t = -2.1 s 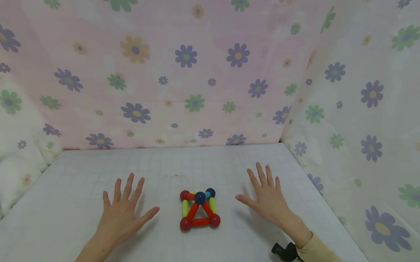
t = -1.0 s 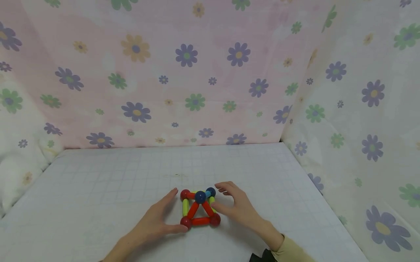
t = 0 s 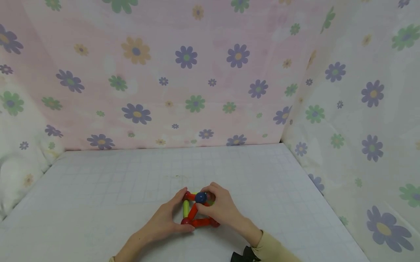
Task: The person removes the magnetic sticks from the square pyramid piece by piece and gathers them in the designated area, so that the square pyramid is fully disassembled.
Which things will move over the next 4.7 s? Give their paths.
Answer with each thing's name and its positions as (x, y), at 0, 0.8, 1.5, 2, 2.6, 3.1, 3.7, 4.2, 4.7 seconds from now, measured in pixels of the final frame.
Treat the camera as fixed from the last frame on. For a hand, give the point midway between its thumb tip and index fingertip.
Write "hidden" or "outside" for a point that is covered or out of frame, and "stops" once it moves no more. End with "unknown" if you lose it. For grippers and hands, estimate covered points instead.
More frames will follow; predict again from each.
dark blue magnetic ball: (201, 198) (201, 197) (201, 198) (201, 197) (210, 198) (221, 196) (230, 197) stops
red magnetic stick: (207, 207) (207, 207) (207, 207) (207, 207) (212, 211) (217, 211) (222, 209) stops
right hand: (202, 202) (201, 201) (200, 201) (199, 200) (209, 200) (220, 200) (231, 198) (234, 199) (235, 198)

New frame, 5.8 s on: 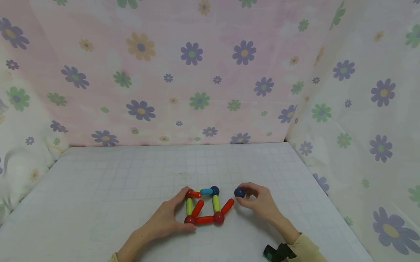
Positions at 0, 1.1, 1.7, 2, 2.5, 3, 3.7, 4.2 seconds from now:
dark blue magnetic ball: (240, 193) (240, 171) (238, 163) stops
right hand: (241, 194) (242, 172) (242, 164) (242, 163) (242, 162) (242, 162) (246, 165) (235, 185)

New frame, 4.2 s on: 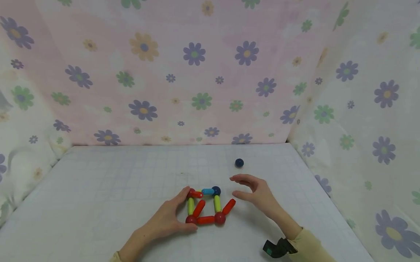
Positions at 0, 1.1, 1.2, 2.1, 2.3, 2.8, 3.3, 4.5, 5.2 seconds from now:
red magnetic stick: (229, 207) (229, 207) (229, 207) (231, 210) (231, 210) (232, 210) (232, 211) (236, 193) (238, 189)
right hand: (236, 186) (227, 207) (227, 208) (230, 214) (230, 214) (230, 215) (230, 215) (233, 195) (236, 190)

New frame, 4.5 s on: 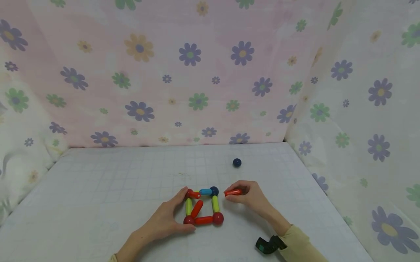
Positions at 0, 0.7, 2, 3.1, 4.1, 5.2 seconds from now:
red magnetic stick: (234, 193) (235, 188) (238, 170) stops
right hand: (231, 194) (234, 190) (240, 170) (246, 171) stops

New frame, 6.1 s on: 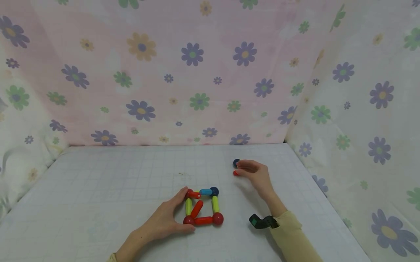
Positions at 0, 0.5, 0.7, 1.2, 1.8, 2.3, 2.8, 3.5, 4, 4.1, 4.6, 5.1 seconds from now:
light blue magnetic stick: (205, 192) (205, 192) (205, 192) (205, 192) (206, 192) (206, 192) (206, 192) (206, 192) (208, 191) (209, 190) (213, 188) (220, 187)
right hand: (241, 167) (228, 173) (222, 177) (214, 187) (210, 193) (209, 194) (209, 195) (209, 194) (210, 193) (211, 193) (214, 191) (218, 191)

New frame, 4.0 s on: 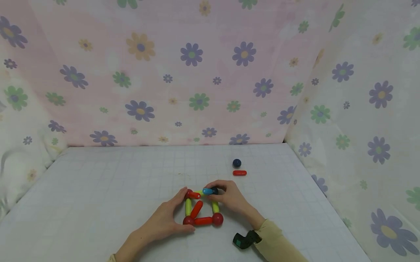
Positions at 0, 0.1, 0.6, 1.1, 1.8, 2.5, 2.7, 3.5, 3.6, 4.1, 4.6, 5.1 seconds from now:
light blue magnetic stick: (208, 191) (209, 191) (213, 188) (220, 187) (225, 189) (226, 191) (226, 192) (227, 192) (227, 192) (232, 187) (234, 184) (236, 182)
right hand: (210, 194) (210, 194) (213, 191) (218, 191) (223, 191) (222, 193) (222, 193) (223, 194) (223, 194) (227, 189) (230, 187) (234, 184)

